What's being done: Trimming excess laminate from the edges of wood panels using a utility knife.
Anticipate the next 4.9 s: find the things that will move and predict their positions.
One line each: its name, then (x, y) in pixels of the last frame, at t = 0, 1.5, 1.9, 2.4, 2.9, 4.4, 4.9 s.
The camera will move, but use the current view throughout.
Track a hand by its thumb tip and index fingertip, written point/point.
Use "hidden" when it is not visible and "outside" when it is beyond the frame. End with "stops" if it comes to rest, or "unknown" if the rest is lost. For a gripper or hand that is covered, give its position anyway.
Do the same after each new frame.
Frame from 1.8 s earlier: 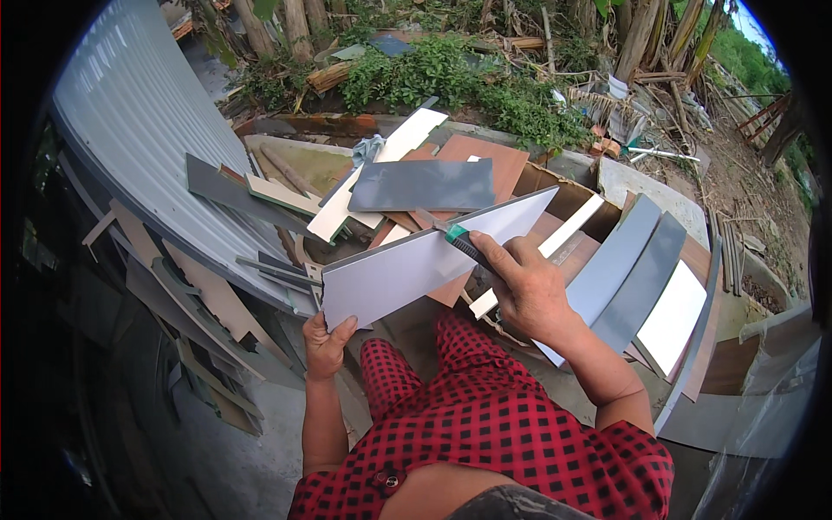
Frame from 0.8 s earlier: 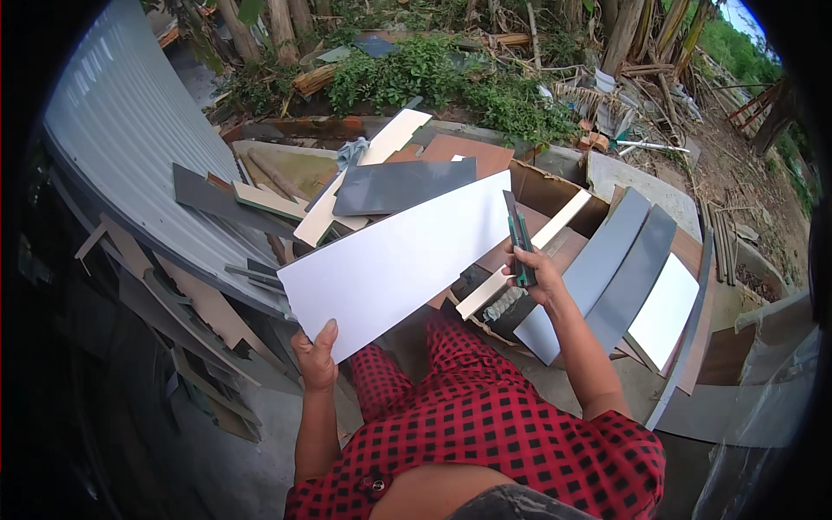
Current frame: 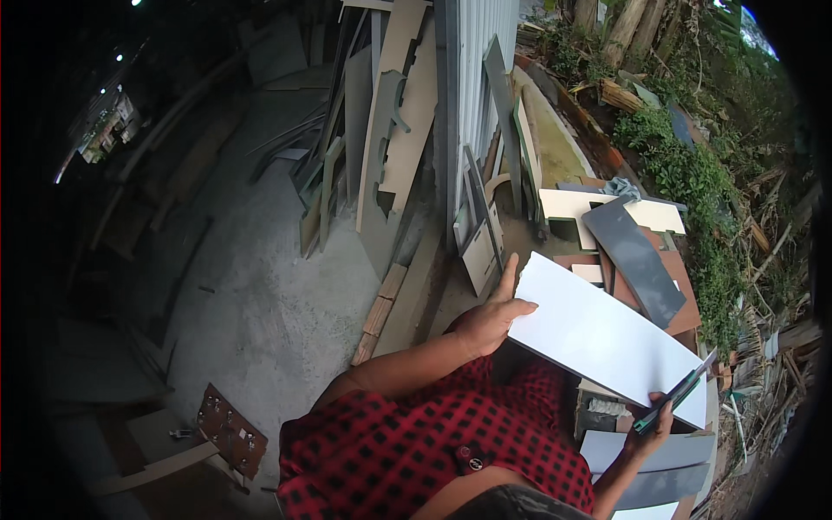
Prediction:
green and black utility knife: (673, 396) (651, 361) (652, 356) (616, 343) (616, 345) (587, 367) (693, 398)
long white laminated panel: (608, 338) (585, 357) (587, 355) (601, 342) (606, 346) (576, 337) (684, 360)
left hand: (529, 295)/(531, 267) (491, 348)/(494, 322) (506, 348)/(522, 334) (523, 330)/(528, 322) (524, 331)/(527, 322) (504, 308)/(513, 309) (551, 350)/(567, 343)
right hand: (670, 405)/(658, 395) (646, 366)/(632, 367) (650, 360)/(635, 362) (608, 377)/(631, 337) (613, 377)/(629, 342) (588, 370)/(575, 361) (696, 395)/(686, 384)

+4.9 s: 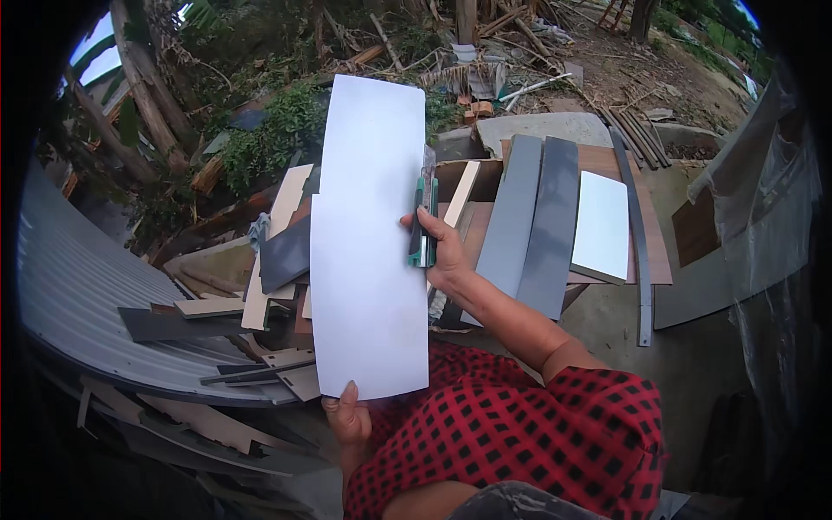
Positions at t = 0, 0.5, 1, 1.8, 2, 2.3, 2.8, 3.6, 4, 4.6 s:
green and black utility knife: (425, 211) (532, 185) (520, 219) (515, 221) (513, 222) (513, 222) (530, 211) (501, 226) (498, 227) (489, 228)
long white laminated panel: (372, 234) (489, 216) (477, 247) (492, 234) (489, 235) stops
left hand: (347, 385)/(342, 369) (424, 349)/(431, 332) (425, 320)/(420, 308) (458, 299)/(443, 288) (461, 306)/(442, 297) (425, 332)/(427, 321) (357, 421)/(364, 414) (366, 420)/(373, 414) (364, 421)/(370, 414) (363, 425)/(367, 417)
right hand: (421, 208)/(407, 222) (528, 180)/(519, 193) (513, 214)/(509, 224) (509, 229)/(507, 236) (509, 232)/(507, 236) (508, 230)/(506, 235) (522, 214)/(524, 220) (500, 234)/(506, 227) (498, 237)/(505, 234) (491, 238)/(501, 230)

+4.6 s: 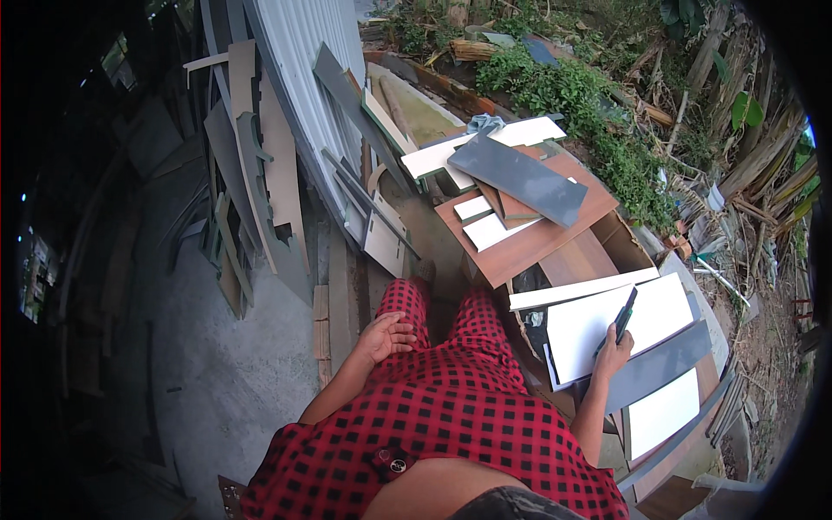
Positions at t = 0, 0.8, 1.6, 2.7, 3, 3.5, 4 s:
left hand: (393, 315)/(402, 314) (415, 314)/(421, 310) (443, 432)/(483, 442) (458, 433)/(507, 440) (408, 418)/(529, 432) (471, 415)/(528, 411) (486, 415)/(534, 396)

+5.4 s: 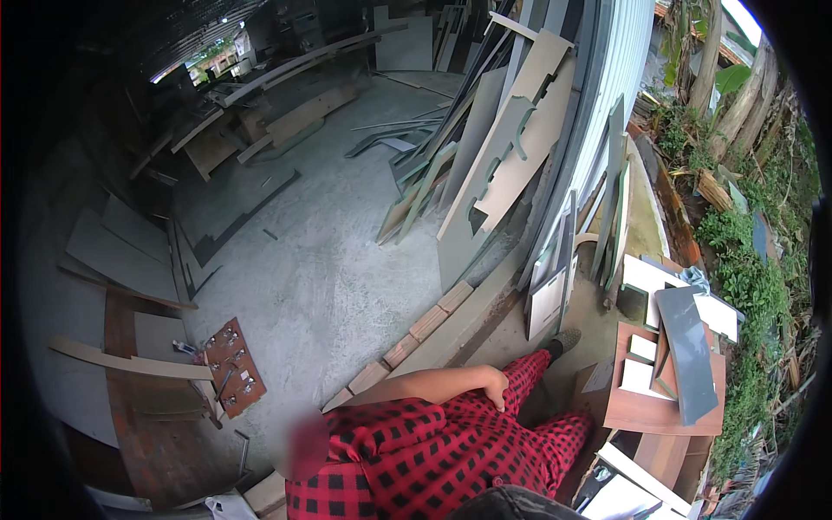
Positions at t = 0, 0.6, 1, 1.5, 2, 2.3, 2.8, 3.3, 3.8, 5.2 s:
left hand: (498, 411)/(496, 390) (497, 411)/(496, 389) (498, 409)/(496, 387) (498, 407)/(501, 385) (499, 401)/(499, 383) (497, 386)/(488, 371) (497, 383)/(484, 376) (500, 388)/(488, 373) (655, 298)/(643, 303) (656, 340)/(655, 329)
right hand: (632, 512)/outside (627, 515)/outside (629, 514)/outside (627, 513)/outside (625, 519)/outside outside (623, 519)/outside outside outside (615, 516)/outside

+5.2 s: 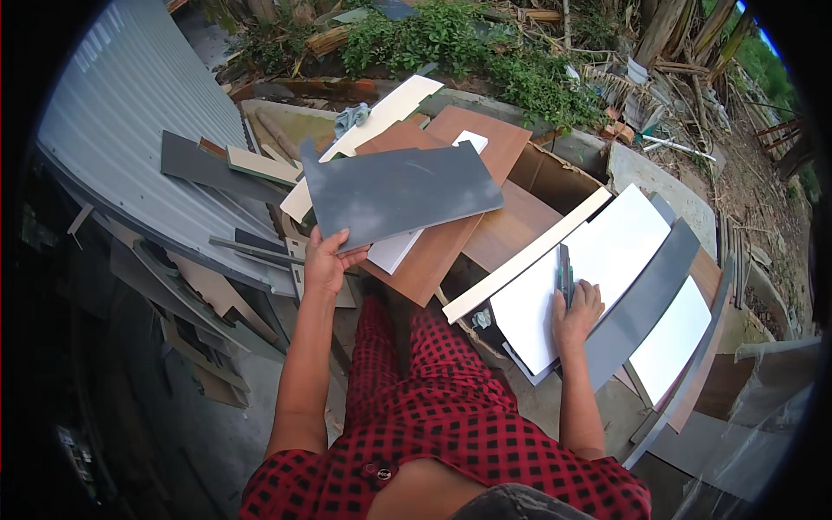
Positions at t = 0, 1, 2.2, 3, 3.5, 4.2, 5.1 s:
green and black utility knife: (566, 276) (545, 255) (449, 275) (508, 223) (514, 221) (495, 278) (505, 276)
dark grey glossy panel: (400, 192) (416, 254) (423, 263) (422, 258) (419, 261) (406, 260) (421, 289)
left hand: (345, 230)/(340, 220) (372, 309)/(370, 299) (379, 321)/(379, 305) (377, 321)/(374, 308) (376, 323)/(374, 313) (384, 323)/(386, 319) (337, 342)/(365, 317)
right hand: (559, 297)/(577, 286) (549, 284)/(554, 262) (489, 308)/(454, 272) (536, 249)/(515, 216) (546, 246)/(523, 213) (487, 283)/(482, 279) (507, 283)/(489, 285)

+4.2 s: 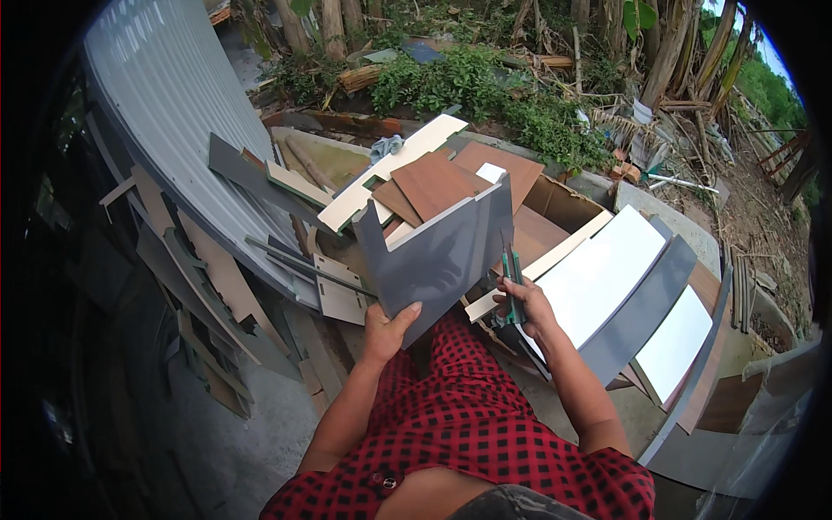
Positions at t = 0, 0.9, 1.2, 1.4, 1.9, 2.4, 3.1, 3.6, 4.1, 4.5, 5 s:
green and black utility knife: (512, 277) (522, 264) (524, 266) (512, 271) (475, 233) (479, 236) (507, 266) (535, 251) (611, 282) (622, 287) (616, 296)
dark grey glossy panel: (435, 260) (453, 276) (459, 285) (465, 289) (448, 247) (453, 245) (440, 239) (484, 232) (565, 284) (578, 286) (580, 286)
left hand: (416, 305)/(417, 304) (381, 303)/(403, 292) (400, 328)/(364, 280) (413, 324)/(409, 285) (413, 267)/(414, 253) (415, 269)/(414, 255) (392, 249)/(388, 232) (385, 238)/(402, 232) (513, 280)/(518, 281) (529, 297)/(532, 304) (526, 302)/(525, 301)
right hand: (506, 280)/(501, 279) (524, 269)/(508, 273) (523, 267)/(513, 275) (513, 267)/(501, 278) (491, 267)/(484, 220) (510, 273)/(486, 233) (503, 263)/(495, 267) (531, 258)/(511, 251) (606, 284)/(595, 288) (619, 291)/(609, 292) (611, 301)/(606, 304)

